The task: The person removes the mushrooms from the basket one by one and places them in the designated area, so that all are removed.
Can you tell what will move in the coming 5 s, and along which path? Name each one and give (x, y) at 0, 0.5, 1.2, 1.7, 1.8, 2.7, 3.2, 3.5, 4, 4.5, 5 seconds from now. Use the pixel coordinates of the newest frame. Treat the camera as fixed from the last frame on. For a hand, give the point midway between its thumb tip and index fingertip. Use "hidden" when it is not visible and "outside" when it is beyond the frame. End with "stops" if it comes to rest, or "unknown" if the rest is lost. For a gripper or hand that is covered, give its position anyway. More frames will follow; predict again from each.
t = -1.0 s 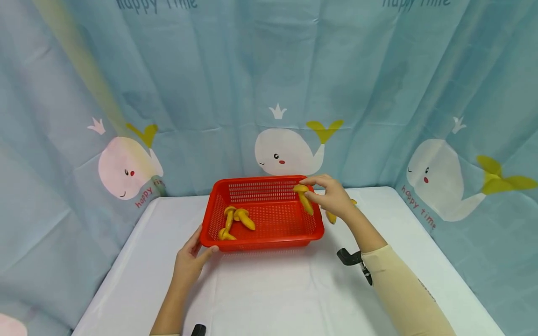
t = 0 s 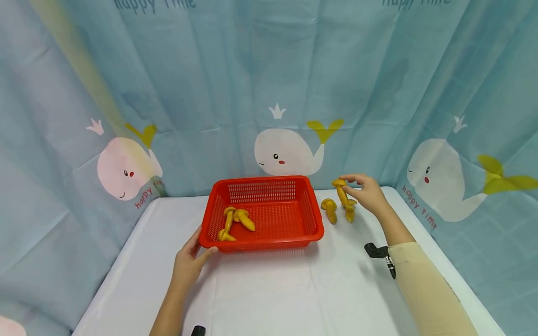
yellow mushroom: (341, 191) (354, 193) (367, 202) (368, 208) (369, 209) (373, 209) (368, 212) (368, 212) (367, 214) (371, 211) (371, 210)
right hand: (336, 183) (351, 185) (364, 195) (366, 201) (368, 201) (375, 204) (375, 201) (368, 205) (360, 208) (365, 205) (370, 203)

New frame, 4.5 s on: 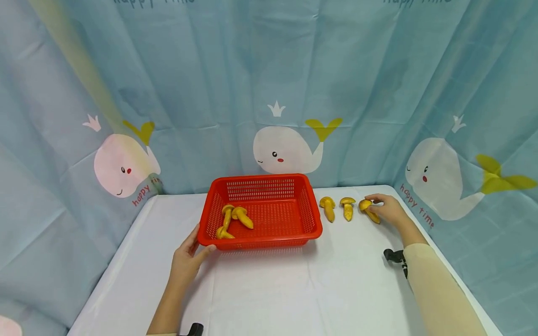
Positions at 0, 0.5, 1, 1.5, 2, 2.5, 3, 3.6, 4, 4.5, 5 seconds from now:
right hand: (363, 204) (369, 201) (356, 185) (303, 183) (252, 196) (222, 207) (210, 220) (212, 233) (214, 235) (214, 236) (212, 227)

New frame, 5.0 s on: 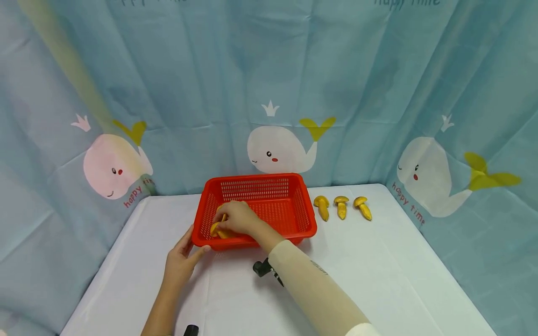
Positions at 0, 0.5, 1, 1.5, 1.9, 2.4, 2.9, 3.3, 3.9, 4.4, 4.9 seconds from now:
yellow mushroom: (219, 231) (233, 218) (255, 216) (279, 222) (293, 227) (305, 224) (325, 216) (333, 220) (329, 231) stops
right hand: (207, 227) (222, 208) (247, 205) (273, 210) (289, 215) (300, 212) (321, 204) (328, 209) (323, 220) stops

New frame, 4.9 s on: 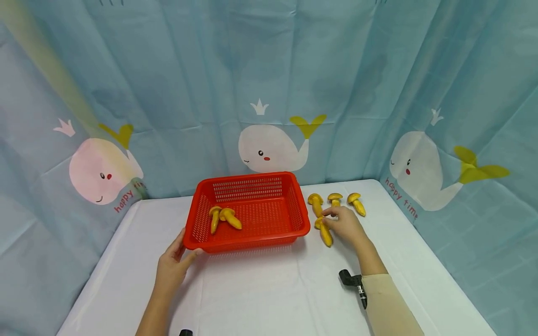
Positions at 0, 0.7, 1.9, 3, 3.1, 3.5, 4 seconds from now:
yellow mushroom: (230, 217) (230, 217) (230, 217) (229, 219) (228, 218) (226, 209) (227, 202)
right hand: (319, 218) (288, 186) (215, 192) (219, 212) (219, 211) (216, 202) (218, 195)

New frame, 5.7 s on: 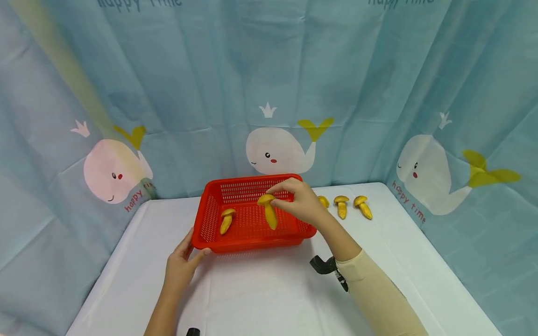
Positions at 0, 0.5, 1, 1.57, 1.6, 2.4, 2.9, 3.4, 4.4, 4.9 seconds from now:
yellow mushroom: (269, 210) (287, 221) (305, 228) (321, 219) (323, 219) (344, 216) (347, 220) (349, 226) stops
right hand: (263, 199) (283, 210) (301, 218) (319, 210) (321, 209) (341, 206) (344, 210) (346, 216) (346, 218) (348, 212)

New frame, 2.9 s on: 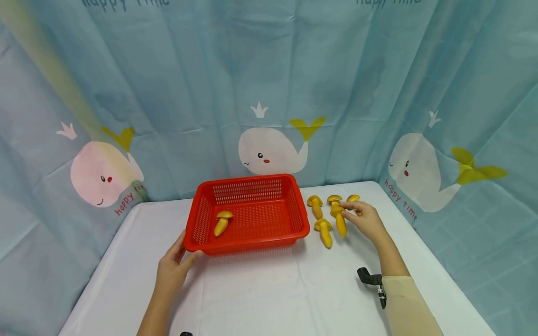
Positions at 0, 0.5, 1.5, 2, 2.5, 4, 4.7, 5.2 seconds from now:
right hand: (337, 209) (339, 215) (339, 217) (341, 211) (336, 201) (271, 191) (231, 175) (218, 186)

